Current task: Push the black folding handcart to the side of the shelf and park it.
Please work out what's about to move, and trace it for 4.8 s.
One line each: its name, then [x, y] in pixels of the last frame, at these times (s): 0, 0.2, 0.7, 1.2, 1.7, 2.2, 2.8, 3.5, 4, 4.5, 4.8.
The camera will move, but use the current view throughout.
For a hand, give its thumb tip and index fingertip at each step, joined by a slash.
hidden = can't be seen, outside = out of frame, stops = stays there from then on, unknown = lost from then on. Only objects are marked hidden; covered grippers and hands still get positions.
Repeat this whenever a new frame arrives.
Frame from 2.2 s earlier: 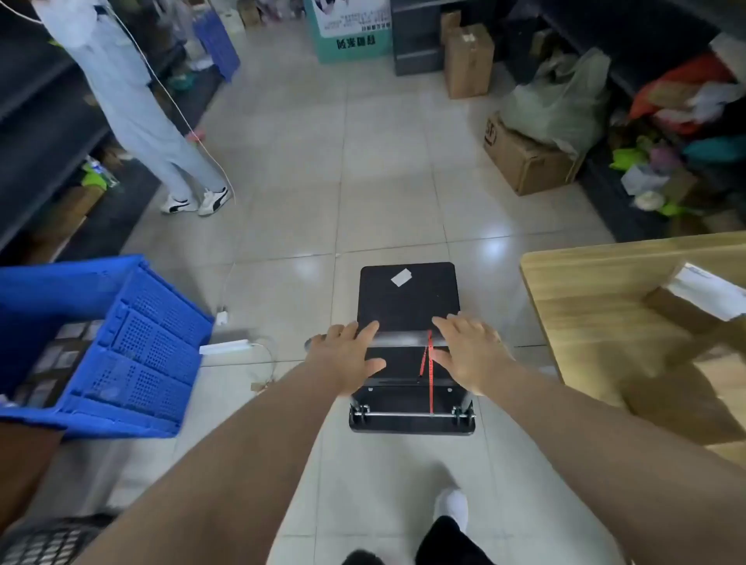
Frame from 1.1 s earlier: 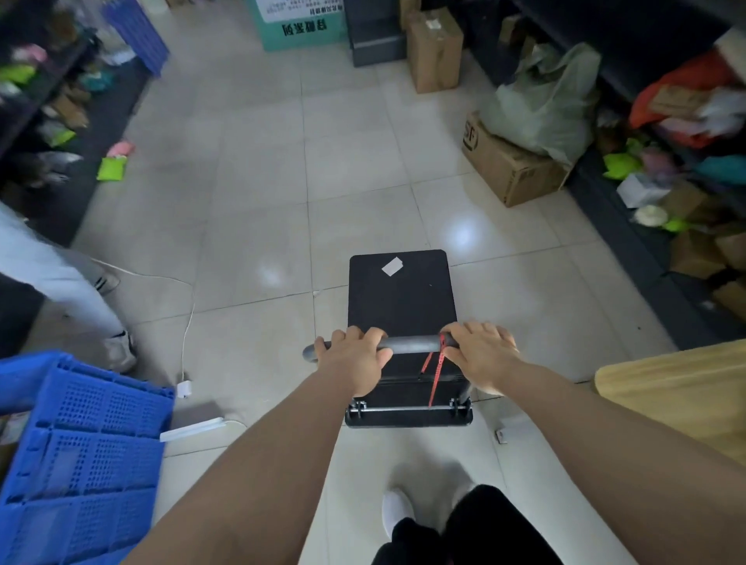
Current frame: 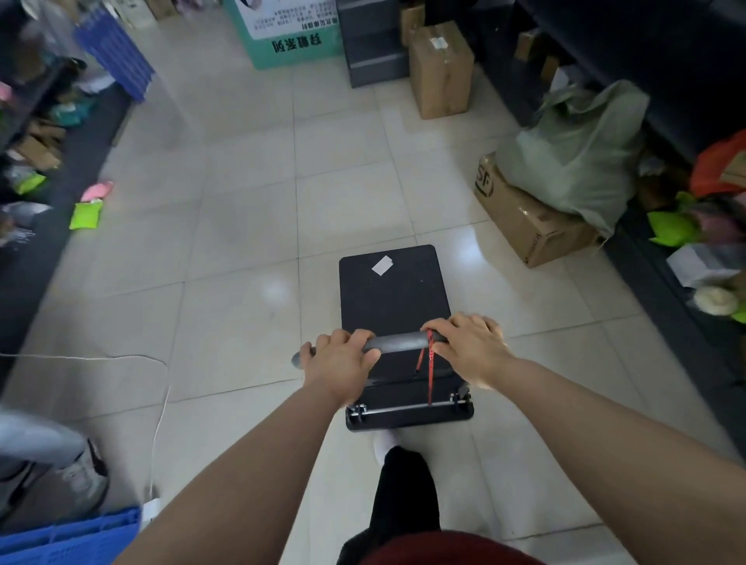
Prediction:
black folding handcart: [400, 334] [391, 304] [386, 255] [390, 204] [376, 169] [360, 139] [350, 104] [329, 78] [318, 63] [309, 50] [303, 46]
left hand: [370, 346]/[370, 337] [363, 293]/[361, 290] [355, 208]/[354, 210] [382, 138]/[379, 143] [365, 93]/[363, 99] [340, 59]/[339, 67] [340, 21]/[338, 29] outside/[313, 2] outside outside outside
right hand: [436, 339]/[425, 329] [423, 285]/[414, 277] [406, 204]/[398, 201] [422, 130]/[415, 128] [401, 85]/[395, 87] [373, 53]/[368, 54] [366, 12]/[361, 15] outside outside outside outside

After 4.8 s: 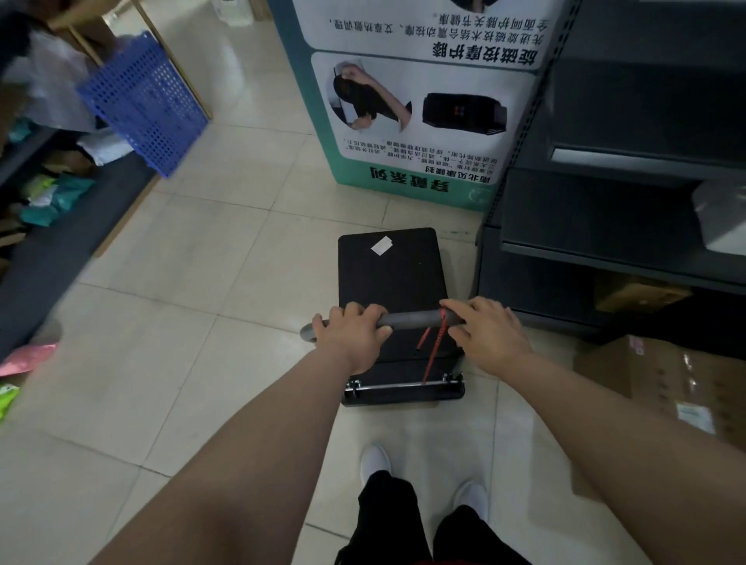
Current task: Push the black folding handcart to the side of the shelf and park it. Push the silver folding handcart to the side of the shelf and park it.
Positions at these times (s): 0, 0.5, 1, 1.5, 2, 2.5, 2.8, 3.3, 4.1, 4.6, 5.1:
black folding handcart: [396, 315] [385, 288] [389, 292] [389, 292] [389, 292] hidden hidden hidden hidden hidden hidden
left hand: [385, 323]/[382, 313] [355, 288]/[360, 254] [326, 297]/[311, 251] [262, 526]/[220, 491] outside unknown
right hand: [451, 324]/[444, 296] [410, 289]/[414, 254] [376, 294]/[378, 252] [328, 446]/[310, 407] outside unknown

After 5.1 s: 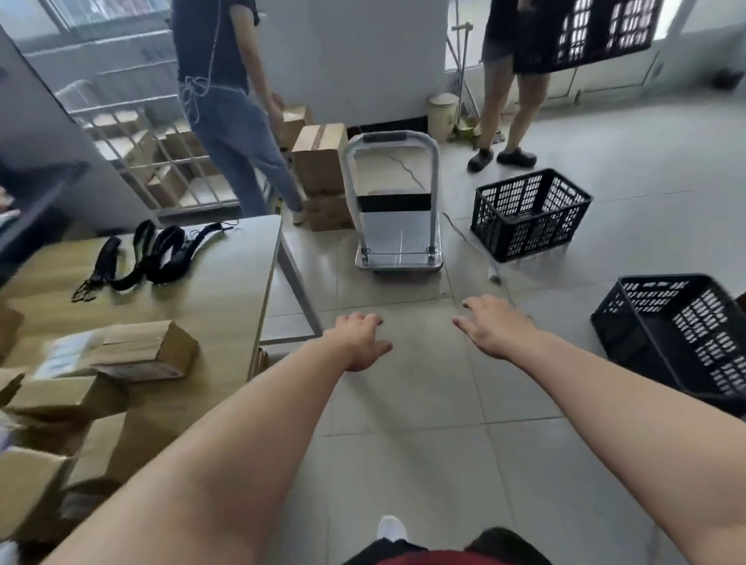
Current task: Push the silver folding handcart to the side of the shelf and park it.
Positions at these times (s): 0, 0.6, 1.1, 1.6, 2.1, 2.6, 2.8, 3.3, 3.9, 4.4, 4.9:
silver folding handcart: [397, 213] [397, 213] [397, 213] [396, 204] [403, 223] [410, 246] [411, 254] [411, 285] [422, 335] [430, 370] [438, 433]
left hand: [390, 343]/[376, 320] [386, 193]/[375, 185] [386, 141]/[377, 133] [373, 137]/[368, 132] [385, 163]/[383, 163] [400, 190]/[395, 189] [401, 201]/[396, 199] [396, 250]/[392, 246] [409, 315]/[404, 307] [436, 381]/[426, 365] [417, 525]/[413, 497]
right hand: [455, 315]/[466, 303] [433, 185]/[440, 188] [422, 142]/[430, 143] [401, 135]/[409, 133] [417, 155]/[420, 160] [431, 183]/[424, 179] [432, 194]/[427, 190] [435, 246]/[433, 241] [455, 311]/[451, 303] [488, 376]/[481, 360] [489, 546]/[485, 517]

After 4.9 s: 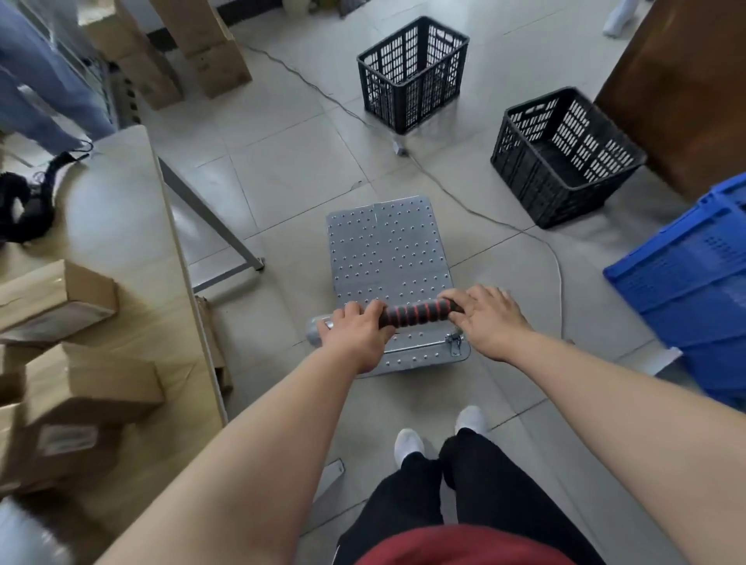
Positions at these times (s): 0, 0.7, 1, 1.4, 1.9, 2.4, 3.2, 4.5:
silver folding handcart: [392, 289] [468, 465] [489, 560] outside outside outside outside outside
left hand: [391, 322]/[382, 309] [452, 512]/[439, 481] outside outside outside outside outside outside
right hand: [449, 310]/[441, 296] [526, 496]/[512, 469] outside/[546, 555] outside outside outside outside outside

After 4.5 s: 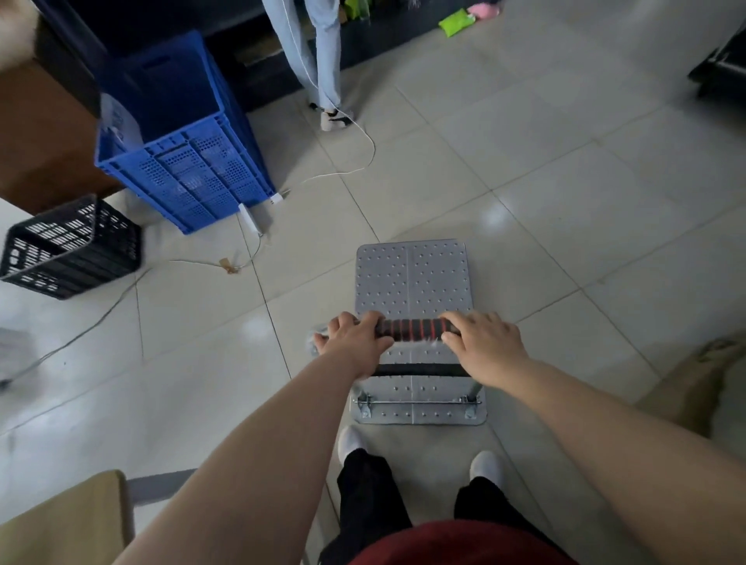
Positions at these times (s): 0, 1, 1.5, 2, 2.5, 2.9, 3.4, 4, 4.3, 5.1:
silver folding handcart: [415, 332] [390, 287] [393, 258] [399, 229] [419, 204] [449, 184] [488, 154] [542, 123] [566, 106] [608, 63]
left hand: [390, 335]/[381, 319] [312, 235]/[314, 226] [317, 180]/[320, 174] [323, 133]/[326, 129] [358, 88]/[362, 86] [410, 57]/[410, 58] [474, 21]/[474, 24] outside outside outside
right hand: [447, 330]/[444, 316] [350, 248]/[361, 242] [350, 194]/[361, 192] [348, 149]/[359, 145] [381, 104]/[391, 104] [437, 75]/[446, 75] [506, 35]/[515, 36] outside outside outside

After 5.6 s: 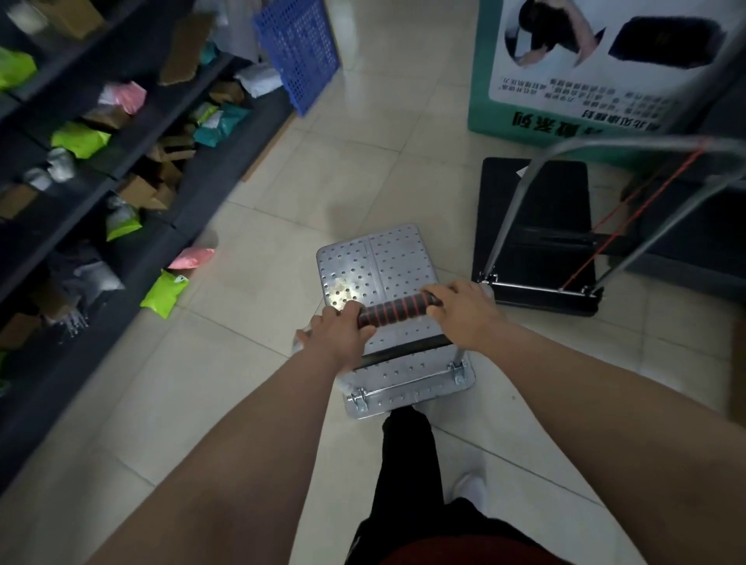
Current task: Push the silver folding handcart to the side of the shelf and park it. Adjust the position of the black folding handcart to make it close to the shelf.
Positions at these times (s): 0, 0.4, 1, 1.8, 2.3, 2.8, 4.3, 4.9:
black folding handcart: [548, 231] [548, 231] [548, 231] [548, 231] [548, 231] [538, 236] [572, 213] [575, 206]
silver folding handcart: [390, 319] [365, 243] [347, 196] [363, 195] [361, 245] stops
left hand: [370, 324]/[360, 315] [350, 242]/[344, 238] [332, 212]/[326, 208] [405, 179]/[398, 165] [588, 168]/[591, 140] [631, 147]/[622, 140] [658, 88]/[654, 87] [661, 85]/[661, 77]
right hand: [430, 305]/[424, 287] [402, 226]/[399, 217] [383, 198]/[379, 185] [450, 179]/[456, 165] [645, 175]/[664, 156] [723, 149]/[720, 146] outside [729, 99]/[741, 75]

